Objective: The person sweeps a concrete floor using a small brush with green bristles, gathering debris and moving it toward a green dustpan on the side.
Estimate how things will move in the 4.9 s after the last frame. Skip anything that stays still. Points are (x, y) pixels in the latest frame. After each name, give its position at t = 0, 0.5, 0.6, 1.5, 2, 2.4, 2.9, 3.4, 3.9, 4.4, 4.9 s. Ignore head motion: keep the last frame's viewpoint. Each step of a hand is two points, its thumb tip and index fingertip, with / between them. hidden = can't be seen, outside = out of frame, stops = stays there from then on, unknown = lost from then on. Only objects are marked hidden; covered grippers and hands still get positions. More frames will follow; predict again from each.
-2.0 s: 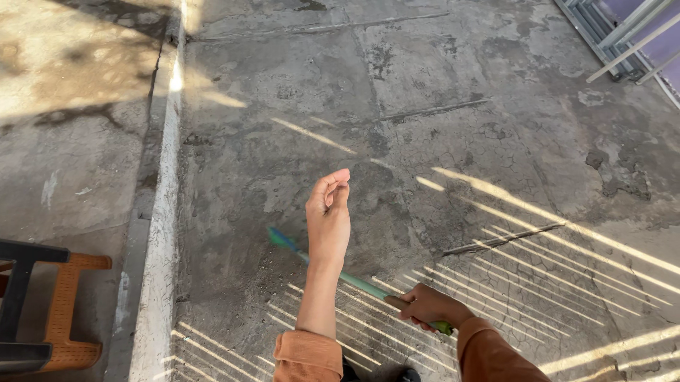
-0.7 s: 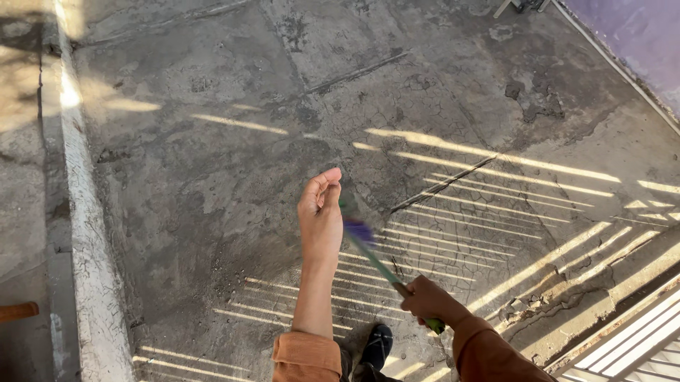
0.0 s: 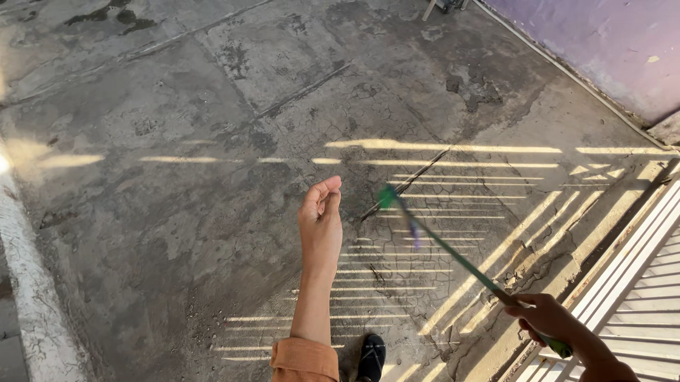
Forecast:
broom with green handle: (465, 263) (459, 264) (430, 268) (510, 256) (411, 279) (395, 273) (556, 265) (489, 234) (442, 231) (603, 237) (474, 208)
left hand: (334, 190)/(339, 180) (336, 187)/(341, 178) (340, 183)/(346, 174) (369, 176)/(374, 166) (389, 172)/(395, 165) (422, 146)/(429, 141) (460, 128)/(466, 125) (489, 98)/(492, 99) (500, 73)/(504, 75) (493, 66)/(497, 68) (498, 57)/(502, 59)
right hand: (509, 311)/(505, 304) (463, 304)/(469, 306) (437, 311)/(442, 312) (538, 311)/(536, 309) (426, 332)/(432, 327) (454, 320)/(445, 312) (569, 312)/(567, 316) (493, 280)/(494, 283) (503, 283)/(491, 271) (604, 282)/(610, 288) (494, 252)/(499, 257)

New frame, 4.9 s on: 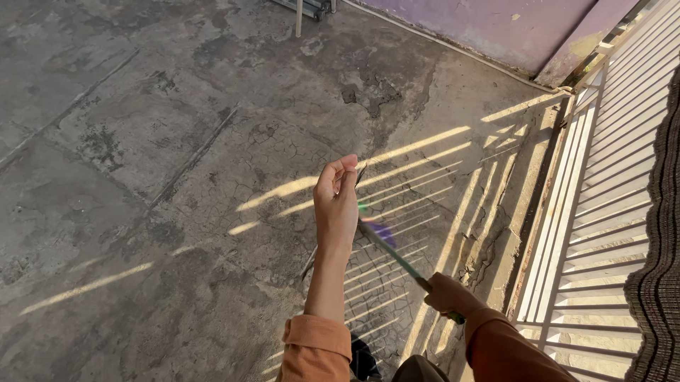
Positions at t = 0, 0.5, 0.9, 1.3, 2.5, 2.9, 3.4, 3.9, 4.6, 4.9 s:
broom with green handle: (397, 257) (402, 264) (526, 222) (492, 227) (440, 253) (429, 238) (464, 263) (426, 257) (401, 293) (381, 282)
left hand: (350, 165)/(356, 159) (361, 153)/(367, 147) (383, 131)/(385, 124) (384, 133)/(386, 128) (377, 140)/(383, 136) (385, 139)/(391, 136) (401, 143)/(406, 138) (408, 143)/(413, 138) (407, 129)/(411, 123) (381, 123)/(386, 116)
right hand: (429, 299)/(434, 301) (483, 300)/(470, 291) (568, 262)/(566, 265) (498, 265)/(502, 267) (466, 300)/(470, 300) (487, 293)/(484, 291) (468, 308)/(473, 313) (485, 317)/(478, 308) (433, 343)/(435, 340) (452, 323)/(445, 322)

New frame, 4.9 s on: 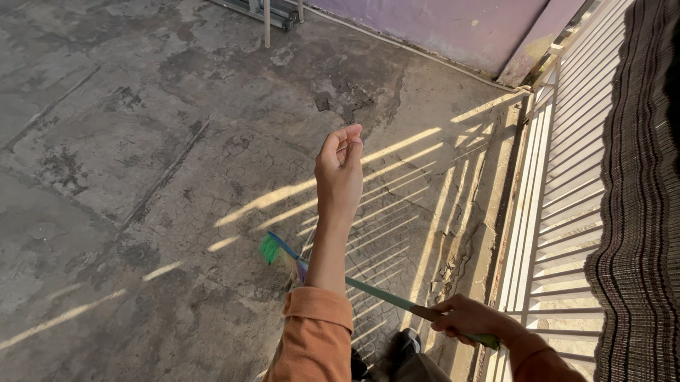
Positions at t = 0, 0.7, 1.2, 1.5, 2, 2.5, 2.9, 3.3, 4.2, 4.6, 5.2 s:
broom with green handle: (367, 289) (515, 202) (443, 187) (387, 213) (439, 183) (491, 163) (382, 205) (389, 202) (459, 148) (378, 150) (472, 110)
left hand: (356, 137)/(361, 129) (353, 102)/(355, 97) (379, 73)/(378, 68) (376, 74)/(375, 70) (358, 91)/(356, 87) (353, 100)/(350, 97) (364, 96)/(361, 93) (381, 78)/(378, 75) (368, 50)/(365, 49) (358, 21)/(355, 22) (369, 1)/outside
right hand: (436, 325)/(430, 324) (536, 228)/(540, 239) (456, 217)/(459, 220) (425, 242)/(427, 241) (515, 198)/(507, 199) (496, 186)/(505, 193) (412, 229)/(414, 230) (456, 213)/(445, 213) (466, 171)/(468, 176) (413, 168)/(412, 170) (512, 123)/(507, 124)

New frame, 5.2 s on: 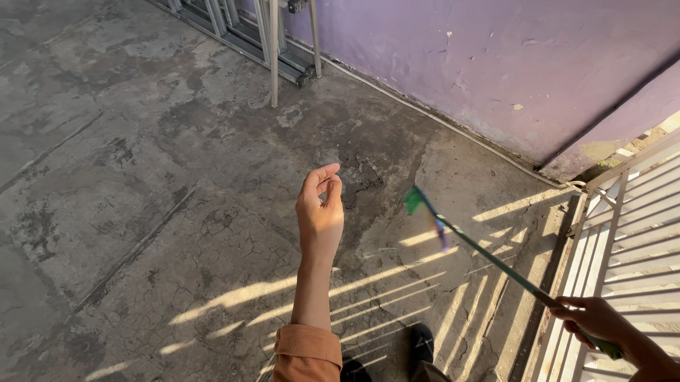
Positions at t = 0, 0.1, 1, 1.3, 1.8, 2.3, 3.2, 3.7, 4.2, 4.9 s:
broom with green handle: (499, 264) (523, 254) (430, 235) (376, 246) (465, 168) (432, 201) (431, 138) (423, 142) (350, 192) (441, 97)
left hand: (336, 178)/(336, 167) (342, 176)/(342, 166) (357, 192)/(351, 183) (354, 192)/(348, 183) (359, 198)/(352, 190) (362, 196)/(354, 189) (354, 126)/(347, 121) (334, 120)/(329, 117) (317, 104)/(311, 101) (327, 72)/(320, 69)
right hand: (554, 310)/(547, 303) (561, 294)/(562, 300) (459, 269)/(455, 263) (433, 255)/(420, 247) (510, 193)/(510, 196) (453, 222)/(451, 218) (484, 154)/(480, 156) (442, 167)/(448, 168) (412, 178)/(401, 183) (460, 108)/(468, 112)

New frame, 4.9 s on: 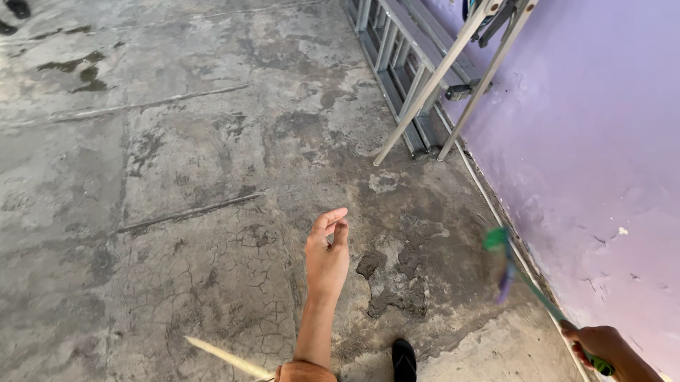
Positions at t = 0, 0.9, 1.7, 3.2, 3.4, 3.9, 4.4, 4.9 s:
broom with green handle: (540, 294) (386, 291) (486, 226) (501, 266) (450, 277) (359, 330) (500, 277) (425, 336)
left hand: (344, 223)/(344, 211) (377, 204)/(374, 193) (355, 225)/(351, 215) (331, 295)/(327, 284) (318, 311)/(314, 299) (297, 371)/(294, 351) outside outside
right hand: (555, 330)/(564, 344) (466, 323)/(453, 311) (492, 263)/(496, 268) (517, 309)/(526, 311) (468, 324)/(473, 323) (420, 359)/(423, 363) (551, 332)/(560, 340) (448, 379)/(452, 376)

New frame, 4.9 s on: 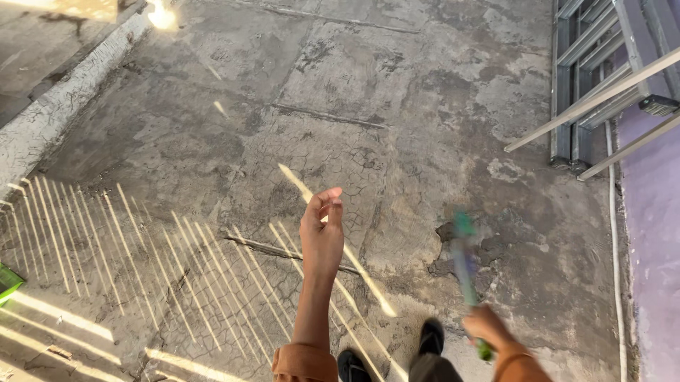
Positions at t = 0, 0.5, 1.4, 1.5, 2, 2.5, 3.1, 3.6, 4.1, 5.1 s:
broom with green handle: (466, 279) (420, 252) (425, 288) (396, 277) (432, 246) (465, 273) (336, 236) (321, 342) (338, 222) (325, 320)
left hand: (336, 202)/(338, 193) (332, 199)/(334, 191) (334, 203)/(336, 197) (330, 205)/(333, 199) (304, 210)/(308, 203) (286, 219)/(290, 211) (246, 230)/(250, 223) (230, 239)/(230, 232) (239, 234)/(236, 227) (220, 241)/(215, 236)
right hand: (470, 320)/(475, 321) (462, 306)/(466, 315) (438, 331)/(442, 332) (413, 321)/(418, 323) (481, 296)/(477, 296) (465, 317)/(469, 317) (376, 269)/(376, 267) (388, 321)/(381, 321) (386, 219)/(381, 220) (368, 291)/(360, 293)

